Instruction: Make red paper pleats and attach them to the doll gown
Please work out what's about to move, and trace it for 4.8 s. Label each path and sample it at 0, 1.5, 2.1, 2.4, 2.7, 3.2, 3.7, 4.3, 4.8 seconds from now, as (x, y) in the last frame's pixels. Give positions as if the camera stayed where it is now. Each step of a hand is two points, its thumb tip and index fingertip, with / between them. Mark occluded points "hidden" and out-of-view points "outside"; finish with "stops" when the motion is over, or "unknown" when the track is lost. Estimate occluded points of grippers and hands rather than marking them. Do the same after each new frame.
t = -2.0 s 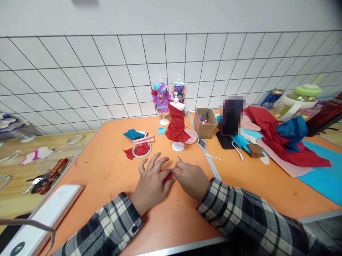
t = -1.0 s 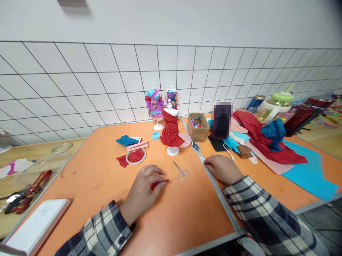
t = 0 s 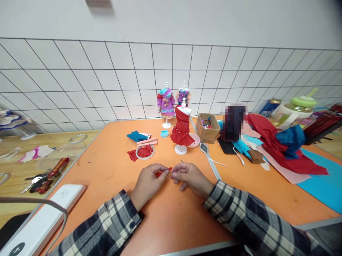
pleated red piece: (162, 172) (172, 175) (176, 184) (167, 182) (173, 174) (175, 174) (176, 177) (173, 182) (176, 180)
left hand: (167, 171)/(169, 173) (170, 173)/(172, 176) (171, 181)/(175, 186) (168, 181)/(171, 184) (174, 175)/(173, 180) (175, 175)/(176, 177) (176, 175)/(175, 184) (177, 176)/(175, 181) (175, 175)/(174, 173)
right hand: (172, 174)/(173, 174) (174, 177)/(173, 176) (177, 179)/(177, 180) (175, 181)/(175, 183) (178, 178)/(176, 178) (178, 174)/(178, 175) (176, 177)/(172, 174) (177, 178)/(178, 172) (177, 174)/(179, 174)

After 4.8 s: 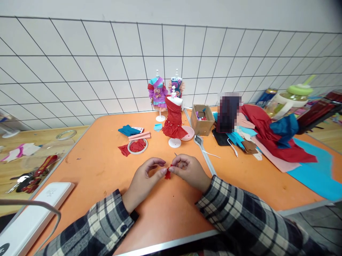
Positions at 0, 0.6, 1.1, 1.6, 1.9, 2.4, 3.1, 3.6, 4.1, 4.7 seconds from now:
pleated red piece: (168, 174) (168, 171) (168, 170) (169, 175) (168, 178) (184, 134) (177, 127) stops
left hand: (166, 169)/(166, 167) (169, 174)/(169, 168) (165, 169)/(165, 175) (165, 169)/(165, 172) (165, 170)/(165, 175) (163, 142)/(156, 130) (177, 116)/(171, 113) (179, 120)/(172, 114) (182, 121)/(174, 115) (179, 118)/(171, 110)
right hand: (168, 168)/(171, 168) (168, 173)/(172, 164) (170, 172)/(168, 160) (170, 172)/(167, 166) (168, 175)/(169, 169) (188, 134)/(187, 132) (181, 127)/(180, 125) (180, 127)/(180, 126) (179, 126)/(181, 125) (179, 129)/(186, 126)

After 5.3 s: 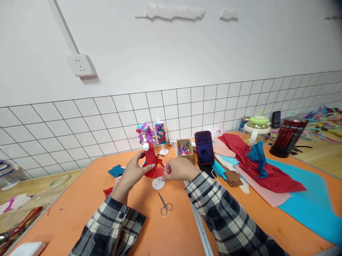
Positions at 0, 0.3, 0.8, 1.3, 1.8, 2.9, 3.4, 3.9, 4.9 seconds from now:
flat red rectangular piece: hidden hidden hidden hidden hidden (109, 201) (111, 202) (104, 203) (136, 217)
left hand: (155, 163)/(151, 152) (155, 164)/(150, 152) (131, 172)/(128, 166) (110, 201)/(114, 192) (116, 202)/(123, 193) (103, 205)/(105, 206) (108, 201)/(105, 207) (99, 198)/(97, 205) (131, 208)/(131, 211)
right hand: (163, 179)/(170, 175) (160, 173)/(170, 172) (172, 189)/(181, 188) (163, 212)/(166, 211) (166, 203)/(165, 205) (116, 218)/(119, 202) (117, 216)/(121, 200) (119, 217)/(121, 199) (139, 206)/(147, 196)

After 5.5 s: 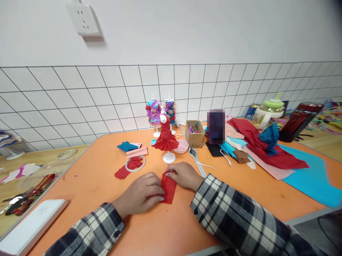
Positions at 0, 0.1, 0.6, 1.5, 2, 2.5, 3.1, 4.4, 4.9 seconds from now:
flat red rectangular piece: (168, 188) (168, 186) (164, 176) (160, 179) (161, 175) (170, 181) (182, 187) (174, 193) (170, 190)
white adhesive tape strip: (207, 166) (207, 166) (202, 165) (181, 174) (166, 180) hidden hidden (176, 181) (169, 170)
left hand: (161, 196)/(163, 195) (164, 197)/(168, 195) (162, 185)/(165, 178) (161, 179)/(159, 185) (159, 185)/(159, 187) (160, 186)/(160, 193) (163, 181)/(166, 186) (172, 205)/(175, 180) (168, 195)/(168, 170)
right hand: (166, 174)/(165, 174) (168, 172)/(167, 169) (211, 169)/(208, 166) (164, 179)/(161, 180) (165, 182)/(162, 179) (165, 186)/(163, 187) (168, 183)/(164, 184) (196, 161)/(195, 161) (200, 163)/(198, 159)

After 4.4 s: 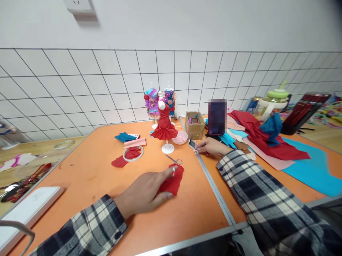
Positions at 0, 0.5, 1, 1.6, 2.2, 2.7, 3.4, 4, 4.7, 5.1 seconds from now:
flat red rectangular piece: (172, 181) (168, 178) (166, 175) (162, 172) (160, 174) stops
white adhesive tape strip: (174, 170) (167, 159) (166, 158) (161, 153) (159, 152) (166, 159) (165, 162) (166, 163) (159, 169) (161, 169)
left hand: (169, 193)/(173, 169) (165, 183)/(166, 159) (163, 182)/(166, 159) (162, 180)/(160, 153) (157, 166)/(162, 152) (151, 164)/(166, 158) (152, 170)/(165, 163) (165, 174)/(167, 179) (162, 174)/(163, 183) (163, 176)/(167, 185)
right hand: (195, 152)/(194, 152) (198, 154)/(197, 150) (197, 150)/(197, 147) (182, 162)/(180, 163) (174, 157)/(168, 148) (170, 162)/(167, 159) (169, 165)/(168, 163) (169, 161)/(169, 164) (164, 173)/(160, 175) (166, 174)/(161, 174)

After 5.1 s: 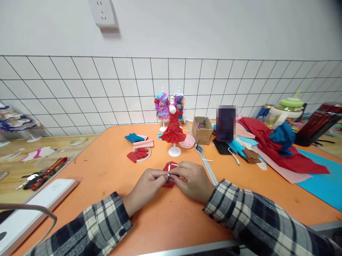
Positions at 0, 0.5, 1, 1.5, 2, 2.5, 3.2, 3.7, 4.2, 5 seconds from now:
left hand: (171, 178)/(174, 187) (170, 178)/(172, 188) (168, 182)/(173, 188) (168, 180)/(174, 185) (167, 174)/(171, 179) (163, 176)/(170, 180) (161, 168)/(165, 176) (164, 169)/(168, 179) (164, 169)/(162, 182) (169, 170)/(164, 181)
right hand: (173, 175)/(169, 175) (173, 175)/(170, 174) (175, 171)/(175, 172) (180, 163)/(180, 166) (215, 133)/(213, 132) (213, 128)/(208, 123) (193, 148)/(187, 147) (168, 174)/(163, 167) (169, 174)/(170, 174) (171, 175)/(167, 171)

